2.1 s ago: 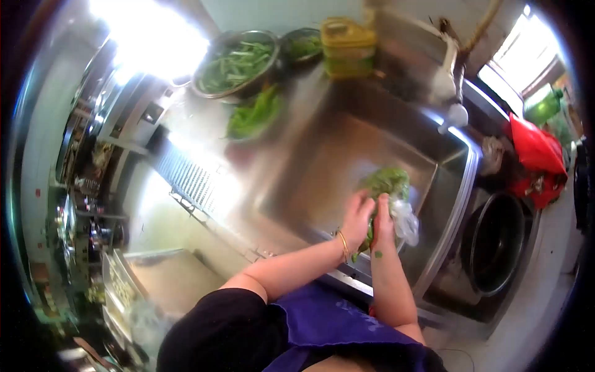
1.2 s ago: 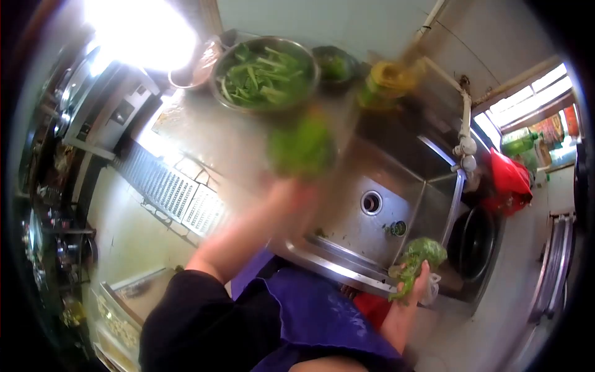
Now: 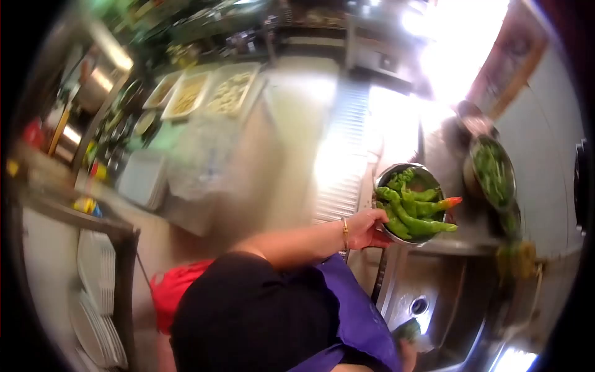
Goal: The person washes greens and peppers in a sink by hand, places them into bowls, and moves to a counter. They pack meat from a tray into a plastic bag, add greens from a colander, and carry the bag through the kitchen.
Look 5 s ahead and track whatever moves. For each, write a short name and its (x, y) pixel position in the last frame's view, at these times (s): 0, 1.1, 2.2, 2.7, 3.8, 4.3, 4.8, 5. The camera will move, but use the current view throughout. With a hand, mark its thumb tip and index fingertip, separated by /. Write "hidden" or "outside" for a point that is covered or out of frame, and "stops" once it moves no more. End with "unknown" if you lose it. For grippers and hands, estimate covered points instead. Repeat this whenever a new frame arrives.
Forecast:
green vegetable scraps with crumpled plastic bag: (406, 332) (432, 207) (349, 33) (284, 20) (180, 19) (170, 26) (155, 34) (150, 40)
steel bowl of green peppers: (411, 203) (139, 177) (139, 172) (139, 172) hidden hidden hidden hidden
left hand: (386, 218)/(394, 224) (140, 170)/(145, 167) (198, 58)/(199, 55) (199, 26)/(199, 26) (158, 82)/(158, 82) (160, 67)/(161, 67) (126, 76)/(126, 78) (126, 71)/(124, 73)
right hand: (404, 337)/(404, 333) (417, 210)/(425, 198) (354, 36)/(352, 34) (286, 16)/(289, 17) (184, 14)/(181, 16) (173, 22)/(171, 23) (157, 32)/(156, 32) (152, 36)/(150, 37)

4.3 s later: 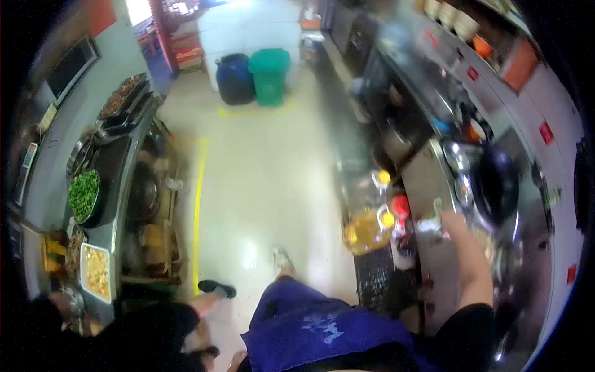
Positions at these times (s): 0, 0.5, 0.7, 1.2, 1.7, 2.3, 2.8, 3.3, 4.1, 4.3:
green vegetable scraps with crumpled plastic bag: (433, 219) (400, 115) (383, 91) (364, 58) (345, 39) (292, 33) hidden hidden hidden hidden
green trash bin lid: (270, 61) (270, 61) (270, 61) (270, 61) (269, 61) (270, 23) (270, 49) (258, 54) stops
left hand: (237, 330)/(239, 332) (226, 130)/(225, 133) (263, 89)/(259, 87) (253, 70)/(254, 73) (254, 67)/(253, 72) (252, 16)/(253, 19) (253, 50)/(253, 53) (283, 59)/(283, 60) (368, 65)/(367, 66) (385, 79)/(387, 82)
right hand: (447, 236)/(445, 220) (408, 121)/(409, 112) (394, 94)/(390, 88) (370, 56)/(370, 54) (348, 35)/(350, 34) (298, 33)/(293, 30) (324, 60)/(328, 62) (353, 73)/(357, 76) (367, 6)/(372, 7) (295, 16)/(298, 21)

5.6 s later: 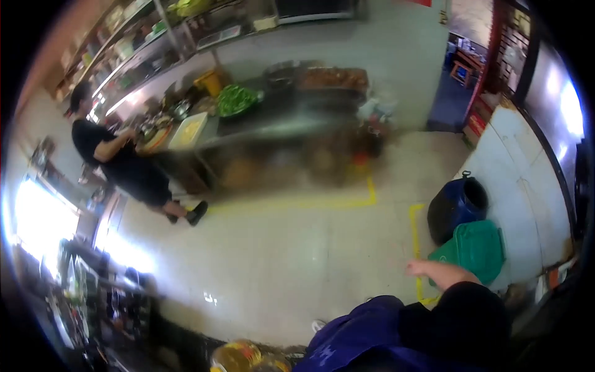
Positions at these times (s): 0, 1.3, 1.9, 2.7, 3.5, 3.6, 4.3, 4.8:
clear plastic bag with red print: hidden hidden hidden (527, 79) (521, 61) (513, 44) (466, 62) (452, 80)
left hand: (263, 351)/(258, 350) (419, 112)/(418, 113) (419, 107)/(417, 109) (456, 98)/(454, 99) (468, 92)/(466, 94) (467, 90)/(466, 92) (466, 55)/(464, 55) (457, 71)/(457, 70)
right hand: (406, 274)/(407, 269) (465, 175)/(467, 180) (469, 112)/(468, 115) (534, 74)/(538, 75) (518, 44)/(518, 43) (514, 39)/(514, 38) (477, 48)/(474, 49) (458, 65)/(454, 59)

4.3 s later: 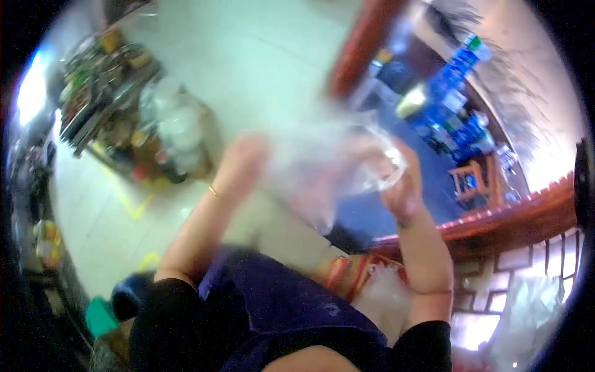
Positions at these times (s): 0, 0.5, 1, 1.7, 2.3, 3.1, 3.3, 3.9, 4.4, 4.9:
clear plastic bag with red print: (325, 167) (161, 177) (109, 189) (57, 213) (40, 173) (59, 99) (62, 95) (75, 102) (72, 99) (72, 97)
left hand: (268, 143)/(272, 138) (126, 170)/(117, 167) (76, 201)/(80, 201) (36, 219)/(39, 217) (30, 164)/(33, 161) (52, 84)/(57, 81) (54, 79)/(58, 76) (64, 86)/(69, 86) (61, 84)/(67, 82) (63, 81)/(68, 80)
right hand: (378, 158)/(355, 147) (135, 158)/(126, 134) (110, 151)/(109, 150) (58, 108)/(58, 104) (61, 109)/(63, 94) (62, 109)/(68, 98) (63, 108)/(68, 98) (65, 107)/(69, 101) (62, 100)/(66, 92) (65, 95)/(71, 93)

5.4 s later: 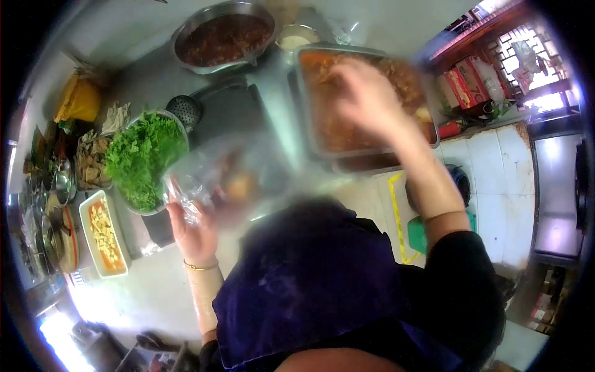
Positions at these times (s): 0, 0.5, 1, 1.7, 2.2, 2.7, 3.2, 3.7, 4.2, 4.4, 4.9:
clear plastic bag with red print: (225, 179) (232, 173) (216, 186) (210, 180) (218, 182) (220, 180) (217, 187) stops
dark chunk of braised meat: hidden (305, 125) (208, 193) hidden hidden hidden hidden hidden hidden hidden hidden
left hand: (168, 203)/(173, 177) (197, 195)/(183, 165) (183, 206)/(160, 182) (187, 202)/(164, 178) (185, 205)/(168, 183) (192, 205)/(176, 180) (189, 209)/(173, 188) (188, 209)/(170, 183) (184, 203)/(169, 185) (187, 199)/(174, 180) (185, 203)/(177, 186)
right hand: (338, 98)/(332, 71) (304, 142)/(297, 116) (322, 72)/(302, 66) (250, 167)/(234, 143) (334, 116)/(325, 96) (305, 147)/(304, 122) (325, 100)/(323, 84) (336, 85)/(336, 66) (368, 102)/(363, 81) (361, 105)/(348, 84) (372, 92)/(373, 72)

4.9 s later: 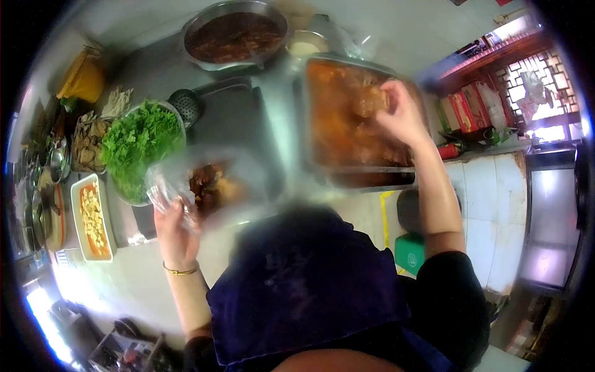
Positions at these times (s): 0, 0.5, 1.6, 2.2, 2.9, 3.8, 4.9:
clear plastic bag with red print: (209, 186) (211, 185) (194, 201) (199, 193) (205, 187) stops
yellowish chunk of braised meat: (229, 189) (236, 186) (220, 202) (235, 193) (242, 192) stops
left hand: (176, 203)/(169, 184) (167, 204)/(170, 195) (163, 224)/(151, 203) (151, 211)/(153, 203) (155, 203)/(161, 195) (150, 200)/(157, 191) (150, 195)/(153, 186)
right hand: (376, 111)/(379, 91) (374, 129)/(364, 107) (359, 100)/(352, 78) (375, 100)/(382, 76) (286, 174)/(277, 127) (392, 137)/(383, 102) (421, 109)/(425, 97)

